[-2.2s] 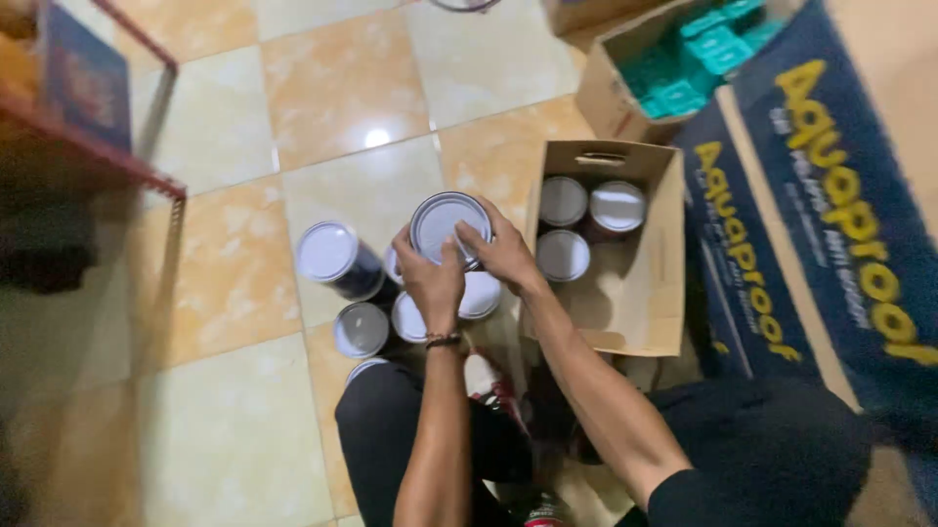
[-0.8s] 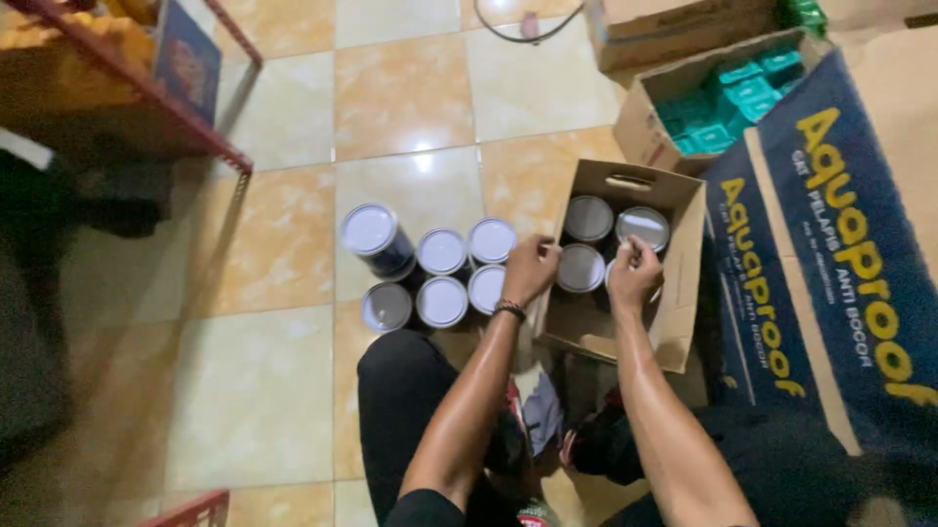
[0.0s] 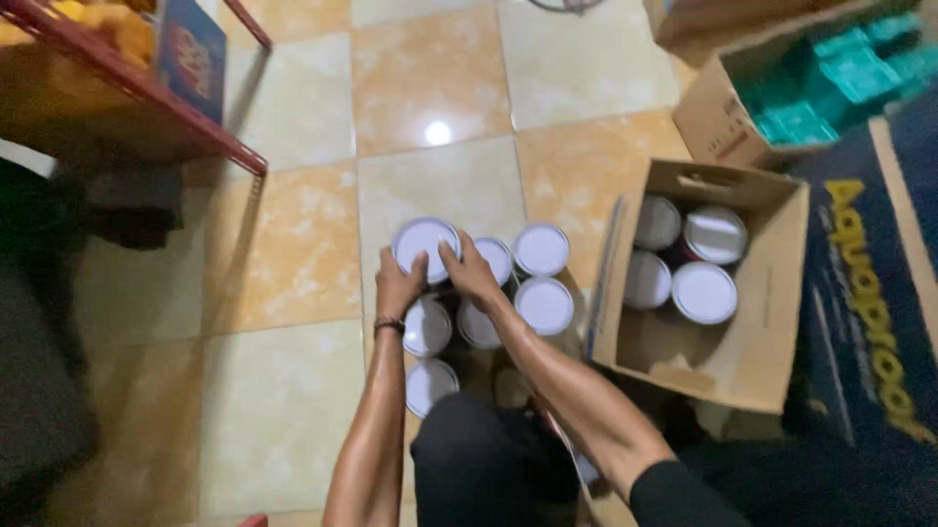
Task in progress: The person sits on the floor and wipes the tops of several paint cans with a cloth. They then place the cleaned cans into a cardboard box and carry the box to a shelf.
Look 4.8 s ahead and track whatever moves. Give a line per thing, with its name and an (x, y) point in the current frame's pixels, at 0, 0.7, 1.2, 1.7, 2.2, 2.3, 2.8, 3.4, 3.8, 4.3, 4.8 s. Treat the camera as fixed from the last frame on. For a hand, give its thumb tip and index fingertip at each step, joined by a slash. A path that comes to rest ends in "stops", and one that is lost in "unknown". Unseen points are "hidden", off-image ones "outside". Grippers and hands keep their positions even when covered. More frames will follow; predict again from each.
white-lidded paint can: (425, 249) (701, 340) (634, 351) (650, 348) stops
white-lidded paint can: (544, 306) (544, 306) (544, 306) (544, 306) (543, 329) (543, 334) (571, 325) (715, 340) (674, 355) (721, 359) (721, 359)
white-lidded paint can: (481, 322) (481, 322) (481, 322) (481, 322) (481, 322) (481, 322) (481, 322) (481, 322) (481, 322) (508, 330) (526, 323)
left hand: (426, 259)/(402, 257) (696, 332)/(658, 326) (651, 361)/(631, 359) (573, 307)/(583, 316) (542, 356)/(525, 360) (540, 350)/(521, 353) (562, 335)/(540, 330) (698, 345)/(674, 343) (660, 352)/(651, 353) (504, 344)/(507, 357) (516, 325)/(489, 330)
right hand: (444, 248)/(462, 239) (720, 325)/(721, 316) (637, 361)/(634, 340) (633, 293)/(627, 288) (546, 313)/(573, 297) (539, 321)/(561, 303) (580, 320)/(601, 298) (721, 336)/(737, 330) (679, 337)/(682, 333) (522, 323)/(537, 320) (528, 326)/(540, 301)

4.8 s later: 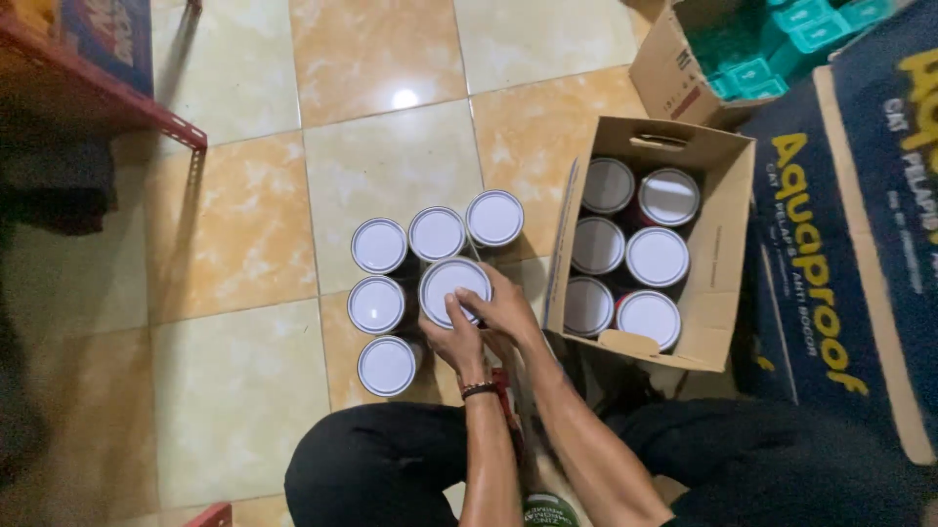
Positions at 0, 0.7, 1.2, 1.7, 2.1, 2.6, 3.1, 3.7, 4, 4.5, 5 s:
white-lidded paint can: (454, 291) (694, 179) (711, 141) stops
white-lidded paint can: (494, 218) (494, 218) (494, 218) (511, 190) (519, 177) (671, 147) (635, 145) (627, 129) stops
white-lidded paint can: (437, 234) (437, 234) (437, 234) (437, 234) (437, 234) (437, 234) (437, 234) (452, 224) (458, 222) (678, 186) (665, 225)
left hand: (452, 294)/(429, 303) (672, 186)/(652, 174) (653, 182)/(647, 180) (523, 221)/(512, 232) (520, 193)/(483, 188) (657, 149)/(629, 138) (635, 172)/(606, 155) (445, 235)/(429, 260) (448, 220)/(433, 234) (673, 197)/(641, 184) (645, 236)/(621, 225)
right hand: (460, 293)/(475, 267) (693, 200)/(689, 216) (689, 203)/(690, 214) (508, 177)/(519, 147) (523, 181)/(535, 160) (704, 153)/(713, 132) (650, 184)/(669, 162) (449, 217)/(468, 185) (456, 223)/(460, 199) (686, 181)/(708, 166) (689, 177)/(697, 164)

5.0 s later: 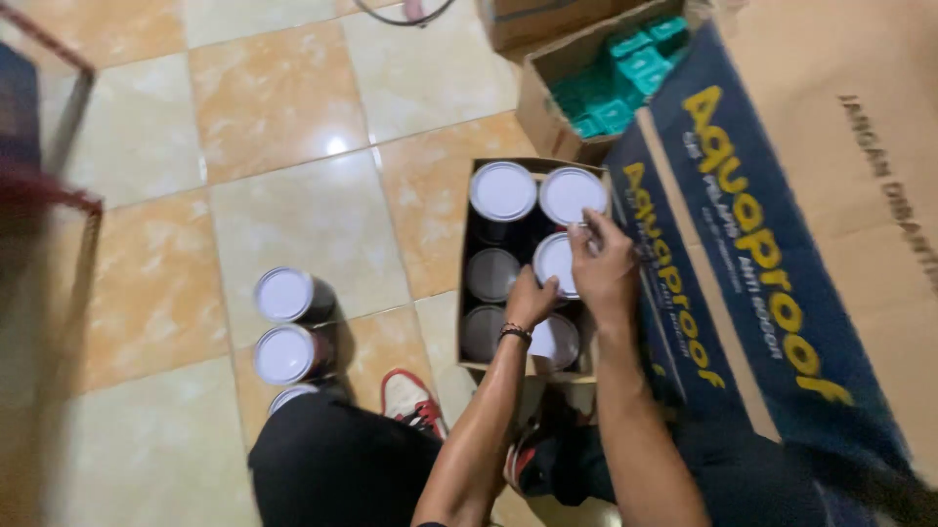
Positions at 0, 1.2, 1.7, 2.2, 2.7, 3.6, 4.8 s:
white-lidded paint can: (564, 265) (586, 256) stops
white-lidded paint can: (284, 294) (333, 224) (541, 256) (519, 246) (513, 230) (515, 257) (515, 257)
white-lidded paint can: (286, 354) (286, 354) (286, 354) (286, 354) (286, 354) (287, 328) (602, 346)
left hand: (550, 275)/(530, 263) (319, 229)/(309, 227) (519, 255)/(495, 252) (516, 267)/(487, 260) (524, 255)/(501, 233) (286, 341)/(282, 344) (583, 352)/(558, 358)
right hand: (572, 227)/(581, 213) (352, 218)/(372, 193) (558, 239)/(559, 223) (539, 254)/(555, 247) (532, 259)/(552, 251) (286, 322)/(299, 296) (615, 343)/(619, 310)

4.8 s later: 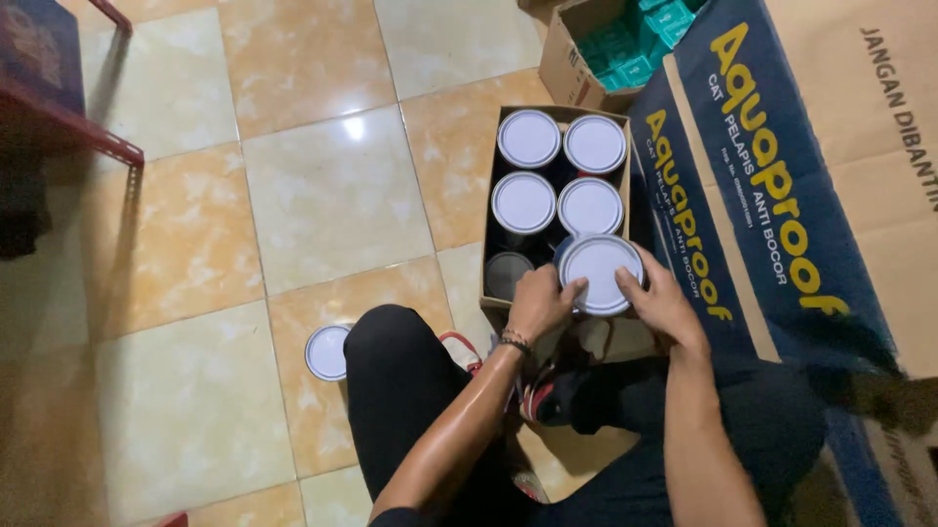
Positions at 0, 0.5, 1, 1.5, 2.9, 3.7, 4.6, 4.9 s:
white-lidded paint can: (601, 274) (572, 268) (595, 262) stops
white-lidded paint can: (330, 353) (330, 353) (330, 353) (311, 348) (518, 250) (513, 263) (534, 238) (534, 238)
left hand: (582, 279)/(558, 288) (559, 277)/(544, 272) (293, 308)/(286, 301) (314, 346)/(295, 349) (511, 254)/(489, 238) (512, 256)/(499, 236) (506, 192)/(493, 166) (527, 198)/(507, 167)
right hand: (614, 271)/(619, 241) (586, 276)/(596, 278) (393, 303)/(394, 294) (300, 353)/(309, 316) (538, 248)/(543, 224) (517, 251)/(514, 230) (541, 199)/(553, 183) (549, 207)/(561, 192)

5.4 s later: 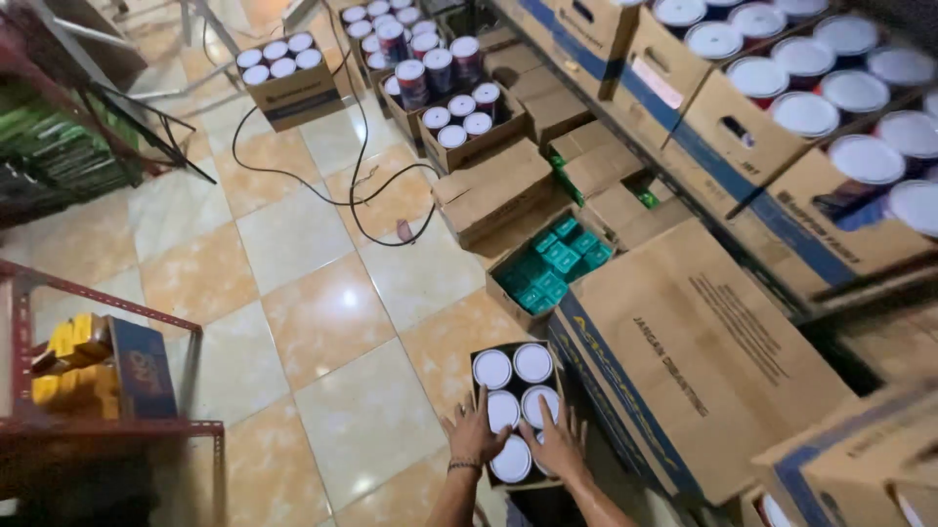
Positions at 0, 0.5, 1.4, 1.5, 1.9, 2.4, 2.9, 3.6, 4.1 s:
left hand: (510, 429)/(482, 385) (501, 428)/(476, 367) (459, 480)/(457, 410) (467, 488)/(467, 417) (475, 507)/(488, 435) (439, 455)/(451, 394) (427, 440)/(441, 389) (424, 392)/(429, 349) (466, 365)/(483, 333)
right hand: (521, 427)/(541, 395) (555, 432)/(588, 404) outside/(567, 515) outside/(566, 526) outside outside outside (502, 524)/(507, 519) (498, 498)/(505, 501)

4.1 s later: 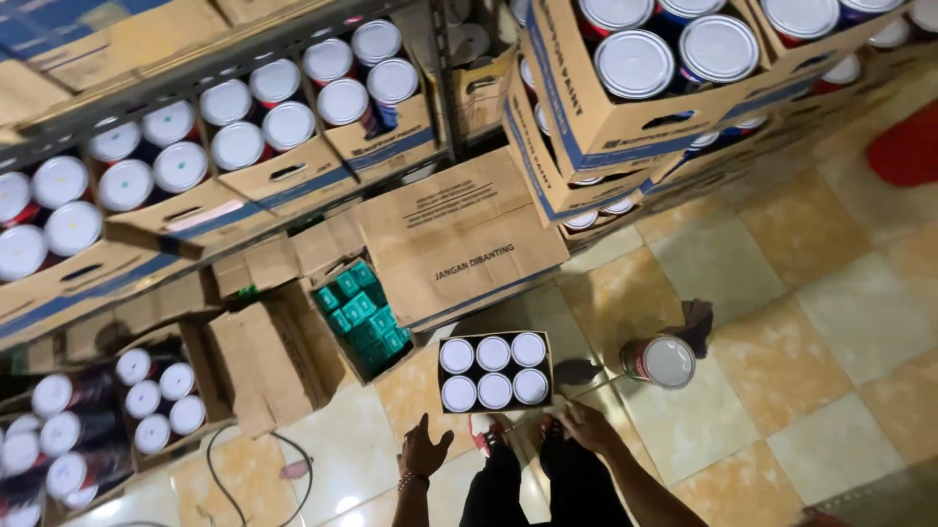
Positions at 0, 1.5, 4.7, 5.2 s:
open cardboard paint box: (494, 372) (489, 374) outside outside
white-lidded paint can: (457, 354) (446, 351) outside outside
white-lidded paint can: (459, 392) (449, 391) outside outside
white-lidded paint can: (492, 353) (485, 349) outside outside
white-lidded paint can: (494, 389) (487, 387) outside outside
white-lidded paint can: (528, 350) (526, 350) outside outside
white-lidded paint can: (531, 386) (529, 389) outside outside
left hand: (452, 432)/(423, 410) (441, 363)/(434, 378) unknown
right hand: (559, 414)/(561, 406) (525, 348)/(544, 361) outside outside

